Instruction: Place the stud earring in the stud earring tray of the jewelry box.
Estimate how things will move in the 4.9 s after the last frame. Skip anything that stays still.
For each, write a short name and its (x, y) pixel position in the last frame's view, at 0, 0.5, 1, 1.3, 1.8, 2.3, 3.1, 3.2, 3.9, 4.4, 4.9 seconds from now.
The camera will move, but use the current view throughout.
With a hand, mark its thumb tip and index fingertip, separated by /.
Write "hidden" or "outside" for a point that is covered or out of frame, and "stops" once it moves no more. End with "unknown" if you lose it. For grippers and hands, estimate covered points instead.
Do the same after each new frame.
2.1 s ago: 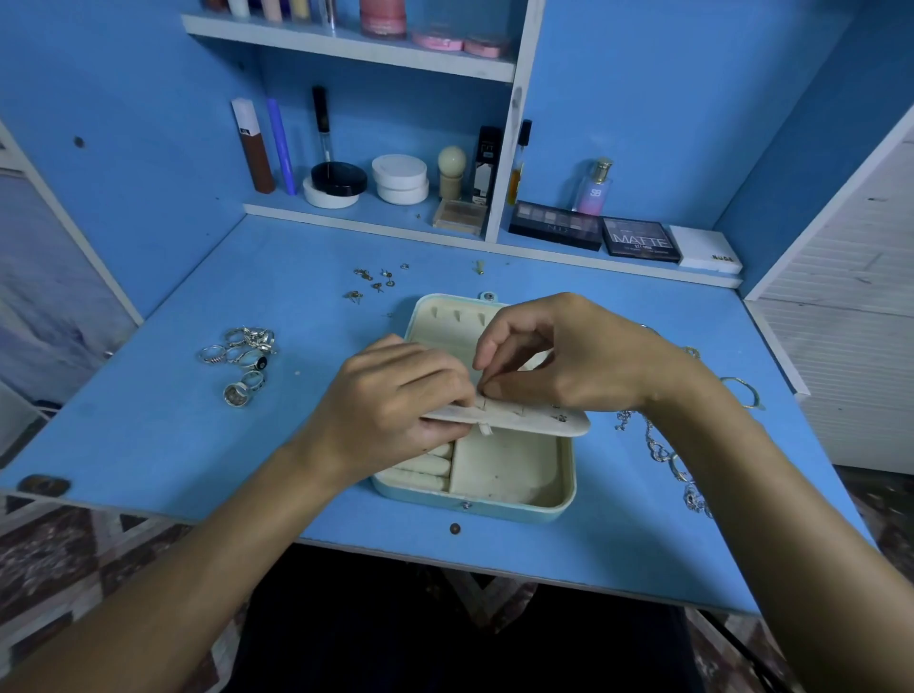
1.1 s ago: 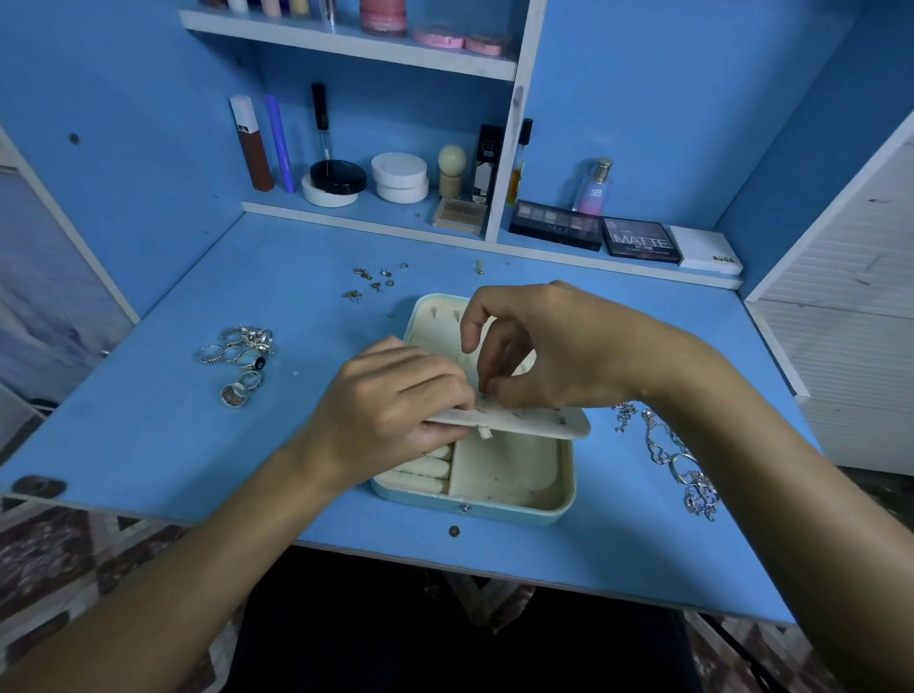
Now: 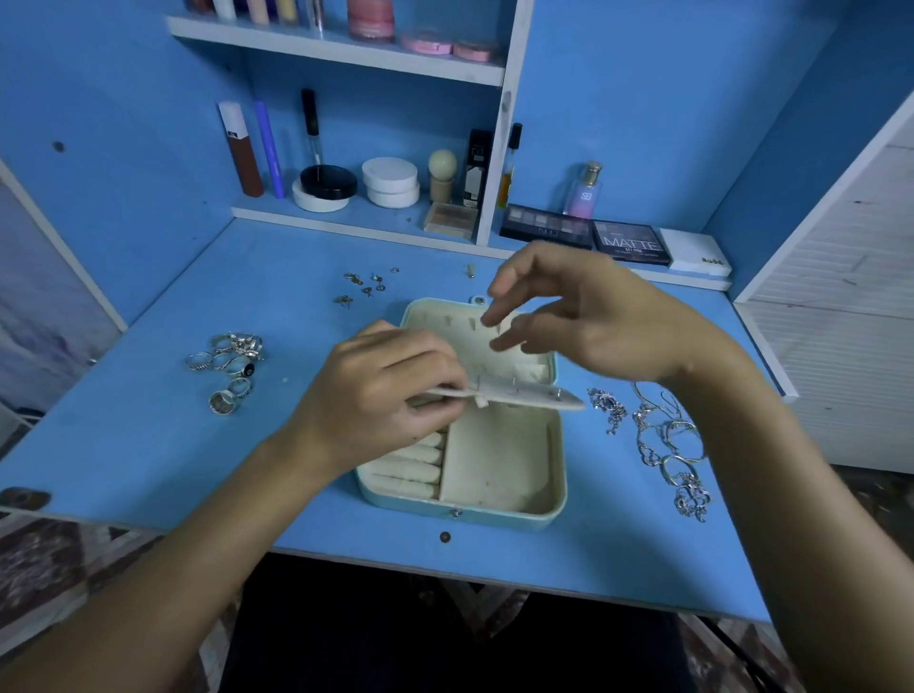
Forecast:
cream hinged earring tray panel: (486, 391) (486, 335) (481, 324) (481, 332) stops
small silver stud earring: hidden hidden hidden hidden hidden hidden hidden hidden (347, 257) (370, 252) (431, 288)
left hand: (463, 371)/(446, 380) (487, 322)/(458, 288) (489, 307)/(478, 255) (468, 300)/(462, 266) (444, 293)/(449, 271) (356, 251)/(365, 240) (352, 275)/(352, 272) (351, 273)/(349, 275) (339, 263)/(350, 258) (370, 257)/(373, 239) (426, 296)/(432, 280)
right hand: (516, 324)/(497, 301) (573, 275)/(563, 283) (577, 273)/(547, 302) (565, 299)/(542, 297) (561, 317)/(538, 301) stops

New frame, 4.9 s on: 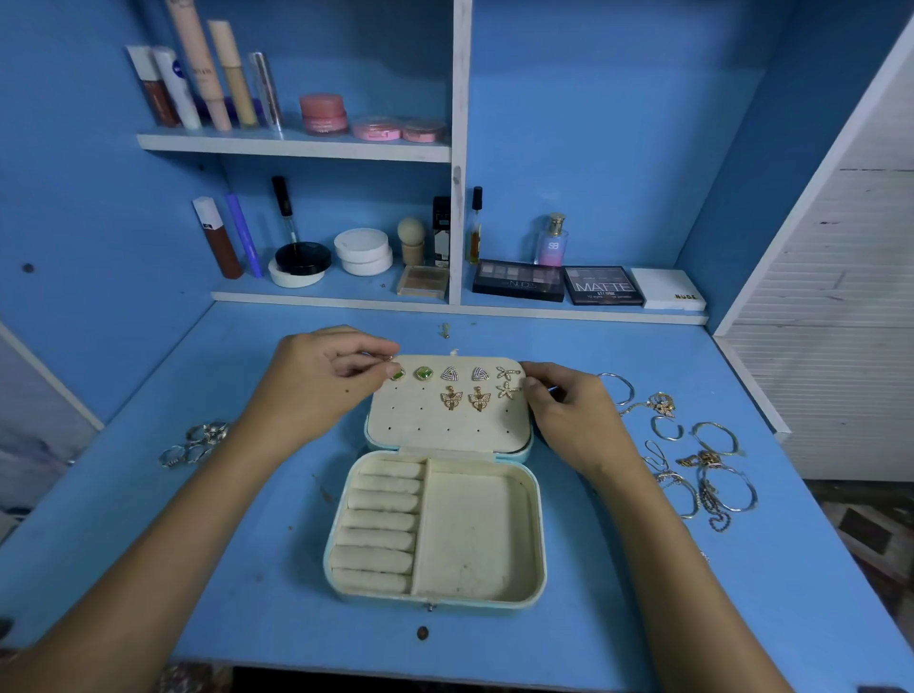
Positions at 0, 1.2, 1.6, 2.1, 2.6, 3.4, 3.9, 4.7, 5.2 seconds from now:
small silver stud earring: (396, 361) (423, 389) (423, 389) hidden hidden hidden hidden hidden hidden
left hand: (392, 369)/(396, 353) (425, 396)/(427, 378) (419, 391)/(423, 367) (423, 376)/(412, 342) (420, 379)/(412, 348) (418, 383)/(410, 351) (419, 382)/(410, 351) (417, 381)/(411, 351) (415, 372)/(403, 334)
right hand: (532, 374)/(509, 368) (531, 375)/(509, 366) (531, 374)/(509, 367) (532, 375)/(509, 368) (536, 370)/(511, 367) (454, 313)/(447, 317) (448, 310)/(448, 324) (444, 291)/(448, 301) (480, 290)/(473, 293)

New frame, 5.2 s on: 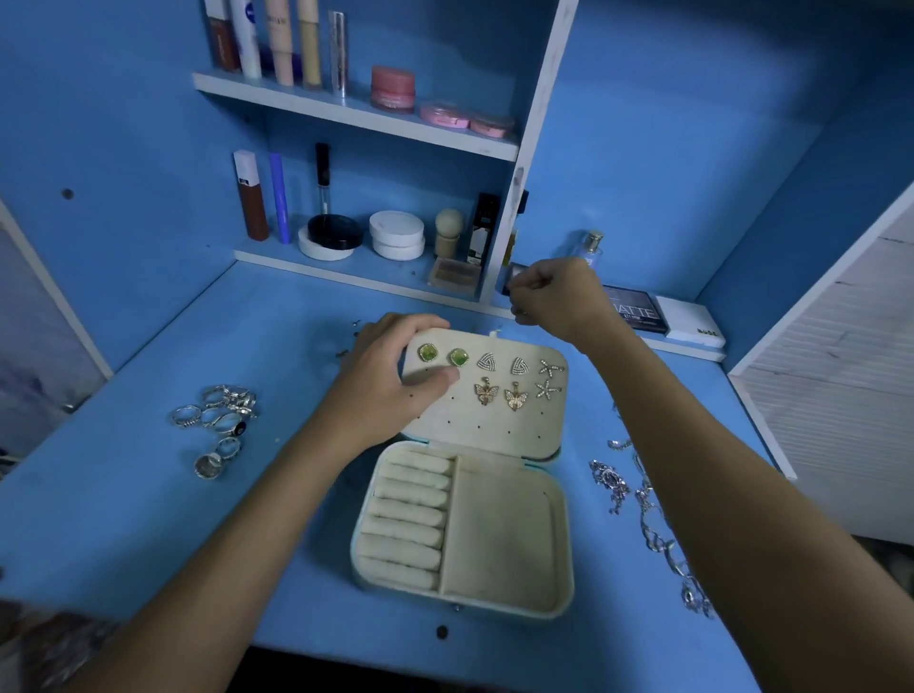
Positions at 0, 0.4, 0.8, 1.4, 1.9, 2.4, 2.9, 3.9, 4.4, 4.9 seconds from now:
cream hinged earring tray panel: (483, 393) (488, 396) (491, 438) (482, 484) stops
tiny earring back: hidden hidden (505, 345) (470, 410) (451, 452) (445, 460) (445, 463) (444, 466) hidden hidden
left hand: (454, 368)/(446, 327) (454, 377)/(445, 330) (446, 429)/(436, 386) (413, 483)/(419, 439) (419, 475)/(418, 439) (419, 475)/(415, 443) (420, 475)/(413, 443) stops
right hand: (521, 294)/(513, 297) (531, 304)/(519, 303) (516, 347)/(505, 349) (477, 423)/(474, 405) (456, 454)/(458, 423) (450, 448)/(446, 434) (445, 452)/(440, 438) (449, 457)/(438, 438) (445, 461)/(441, 441) (448, 459)/(451, 439)

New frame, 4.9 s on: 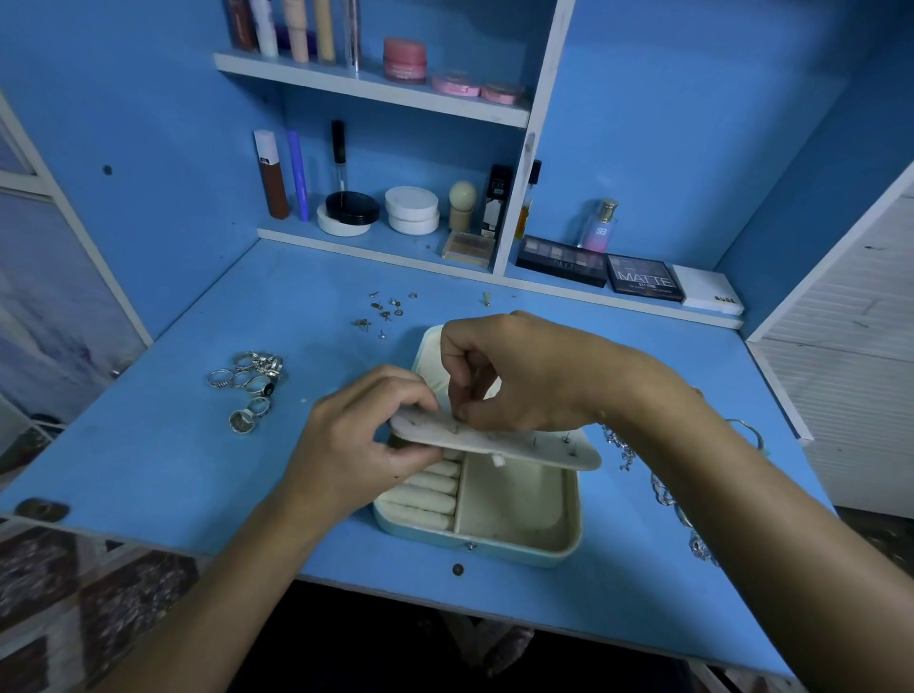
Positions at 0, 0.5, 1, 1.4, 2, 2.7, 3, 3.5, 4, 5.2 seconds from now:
cream hinged earring tray panel: (494, 437) (504, 403) (501, 356) (496, 359) stops
small silver stud earring: (413, 294) (413, 294) (413, 294) (413, 294) (413, 294) (412, 293) (411, 292) (411, 291) (416, 265) (435, 330)
left hand: (432, 424)/(426, 402) (454, 400)/(444, 358) (470, 344)/(453, 298) (461, 341)/(450, 291) (438, 336)/(437, 307) (418, 283)/(424, 272) (420, 284)/(418, 275) (412, 292)/(413, 295) (408, 260)/(409, 267) (429, 338)/(436, 318)
right hand: (462, 409)/(463, 389) (547, 310)/(551, 312) (583, 330)/(571, 334) (585, 335)/(567, 354) (577, 350)/(558, 346) (577, 351)/(558, 347) (576, 350)/(559, 347) (575, 351)/(556, 350) (575, 352)/(556, 348) (572, 349)/(564, 349)

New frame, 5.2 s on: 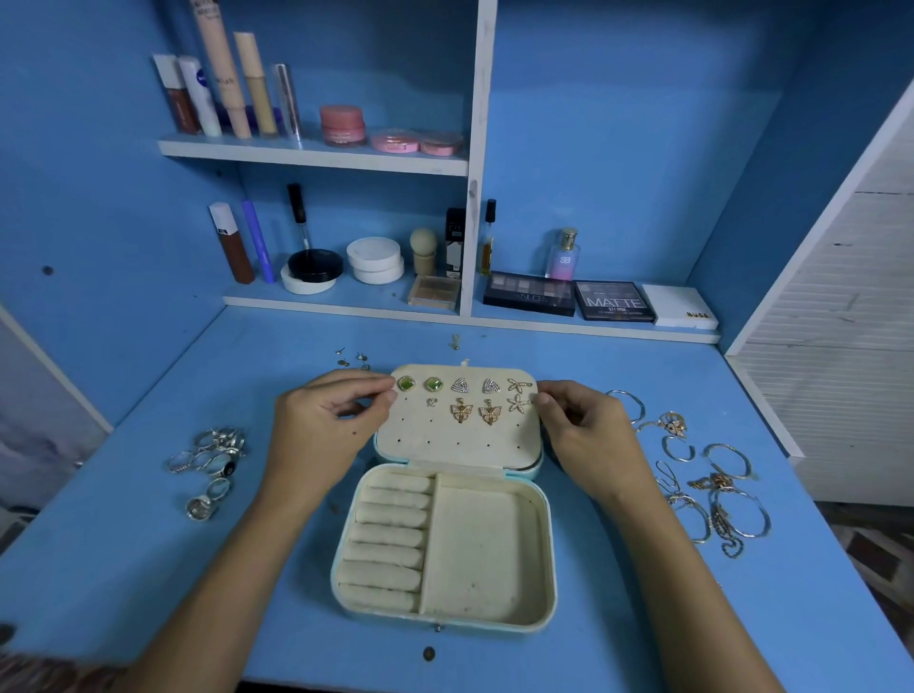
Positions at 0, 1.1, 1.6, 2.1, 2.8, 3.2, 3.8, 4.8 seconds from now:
small silver stud earring: (394, 387) (406, 401) (408, 402) hidden hidden hidden hidden hidden
left hand: (389, 396)/(393, 376) (399, 410)/(399, 390) (408, 411)/(406, 389) (403, 390)/(390, 351) (403, 395)/(407, 364) stops
right hand: (537, 391)/(527, 393) (537, 394)/(524, 394) (538, 393)/(524, 395) (539, 392)/(524, 392) (540, 391)/(525, 392) (541, 382)/(527, 390) (459, 334)/(457, 339) (451, 329)/(447, 337)

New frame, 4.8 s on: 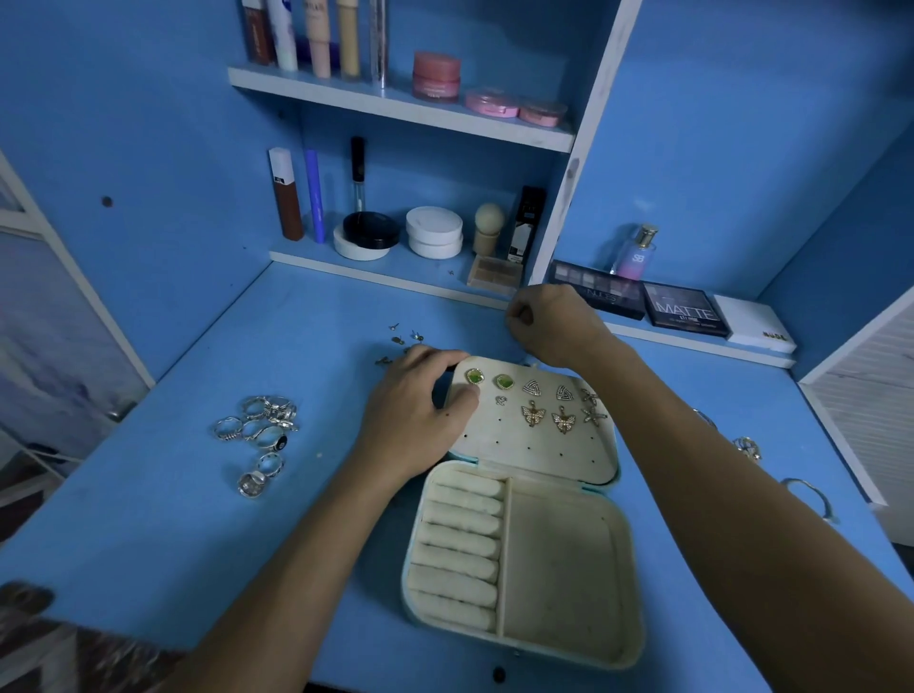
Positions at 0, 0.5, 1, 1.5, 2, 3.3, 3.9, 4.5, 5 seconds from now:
cream hinged earring tray panel: (533, 420) (534, 411) (547, 416) (552, 486) (548, 504) stops
tiny earring back: hidden hidden hidden (549, 364) (494, 414) (470, 448) (466, 448) (463, 468) (461, 469)
left hand: (470, 381)/(470, 354) (471, 380)/(478, 349) (479, 384)/(483, 343) (460, 469)/(456, 418) (438, 483)/(442, 435) (432, 482)/(445, 433) (433, 483)/(443, 433) (443, 486)/(436, 447) (440, 486)/(436, 448)
right hand: (516, 319)/(511, 327) (567, 321)/(562, 320) (613, 334)/(604, 327) (564, 371)/(553, 373) (507, 415)/(496, 422) (476, 456)/(465, 442) (481, 446)/(462, 438) (469, 463)/(463, 435) (468, 465)/(465, 442)

